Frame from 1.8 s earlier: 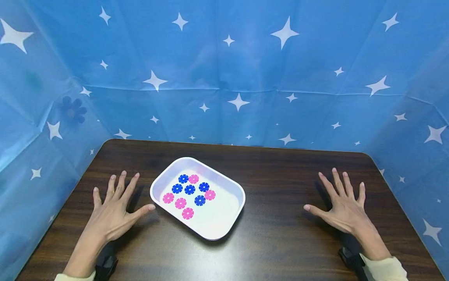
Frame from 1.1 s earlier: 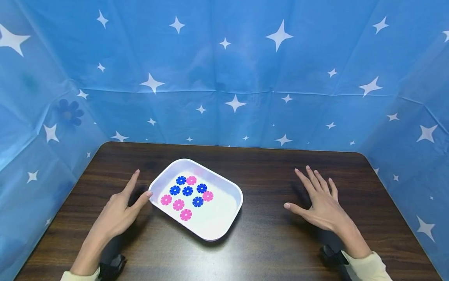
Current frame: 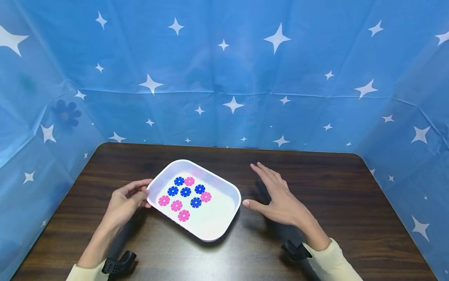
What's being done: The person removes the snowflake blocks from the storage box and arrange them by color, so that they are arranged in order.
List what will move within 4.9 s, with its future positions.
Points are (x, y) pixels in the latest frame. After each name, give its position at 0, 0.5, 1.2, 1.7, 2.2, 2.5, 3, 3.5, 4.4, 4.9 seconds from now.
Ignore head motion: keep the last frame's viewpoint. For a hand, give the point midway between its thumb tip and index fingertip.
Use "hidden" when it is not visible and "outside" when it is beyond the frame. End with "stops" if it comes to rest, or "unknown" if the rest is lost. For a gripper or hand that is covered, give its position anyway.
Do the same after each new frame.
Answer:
blue snowflake block: (196, 202) (196, 202) (196, 202) (196, 202) (195, 204) (195, 205) (197, 204) (202, 201) (238, 181) (256, 181)
right hand: (241, 180) (223, 178) (197, 188) (192, 196) (194, 200) (194, 201) (194, 198) (203, 195) (236, 176) (251, 175)

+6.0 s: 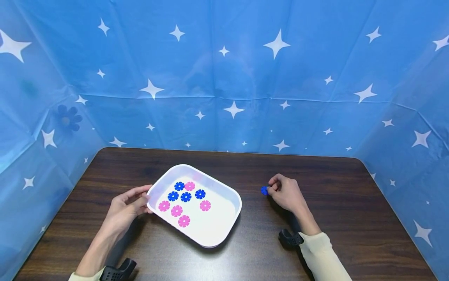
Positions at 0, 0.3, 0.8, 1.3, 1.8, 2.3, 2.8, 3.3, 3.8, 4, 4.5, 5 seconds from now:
blue snowflake block: (200, 194) (200, 194) (200, 194) (200, 194) (200, 194) (197, 196) (191, 205) (193, 207) (196, 207) (201, 203) (220, 192) (239, 186)
right hand: (261, 183) (257, 181) (242, 176) (216, 180) (195, 191) (190, 194) (191, 201) (191, 201) (197, 199) (202, 196) (220, 187) (237, 182)

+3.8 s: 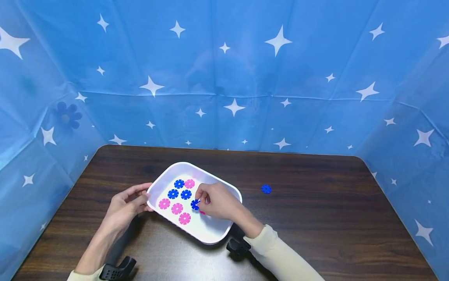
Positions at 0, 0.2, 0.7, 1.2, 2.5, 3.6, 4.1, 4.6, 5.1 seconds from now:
blue snowflake block: (196, 205) (201, 201) (220, 191) (240, 185) (279, 188) stops
right hand: (197, 198) (203, 194) (220, 186) (237, 180) (273, 183) (270, 179) (255, 177) (236, 179) (215, 180)

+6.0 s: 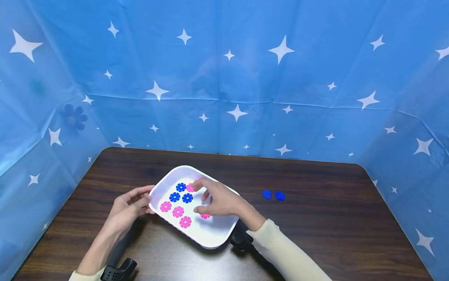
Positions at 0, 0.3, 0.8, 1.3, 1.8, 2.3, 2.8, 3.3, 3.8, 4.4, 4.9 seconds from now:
blue snowflake block: (187, 198) (187, 198) (190, 205) (191, 211) (192, 212) (194, 208) (209, 198) (227, 193) (249, 188) (277, 188) (292, 195)
right hand: (191, 194) (188, 197) (187, 199) (190, 206) (192, 205) (194, 201) (208, 193) (225, 188) (245, 183) (270, 184) (285, 189)

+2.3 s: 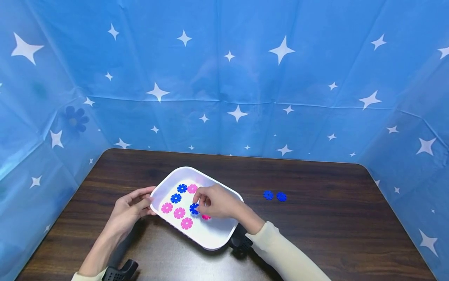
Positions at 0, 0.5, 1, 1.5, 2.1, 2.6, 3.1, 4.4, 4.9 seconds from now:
blue snowflake block: (195, 209) (210, 199) (228, 194) (250, 189) (278, 189) (293, 196) stops
right hand: (195, 202) (209, 194) (226, 189) (246, 184) (271, 184) (286, 190) (287, 189) (219, 172) (197, 171)

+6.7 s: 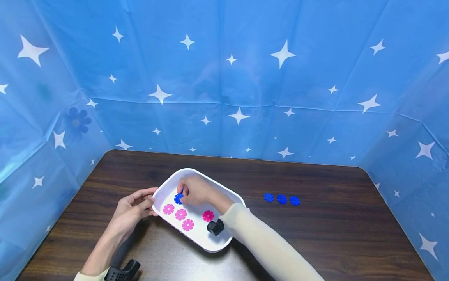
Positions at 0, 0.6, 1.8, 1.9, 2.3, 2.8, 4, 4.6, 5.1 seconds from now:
blue snowflake block: (179, 198) (185, 192) (236, 189) (240, 188) (265, 186) (292, 192) hidden hidden (308, 202)
right hand: (180, 192) (187, 187) (232, 185) (236, 185) (259, 182) (283, 186) (284, 187) (251, 177) (216, 173)

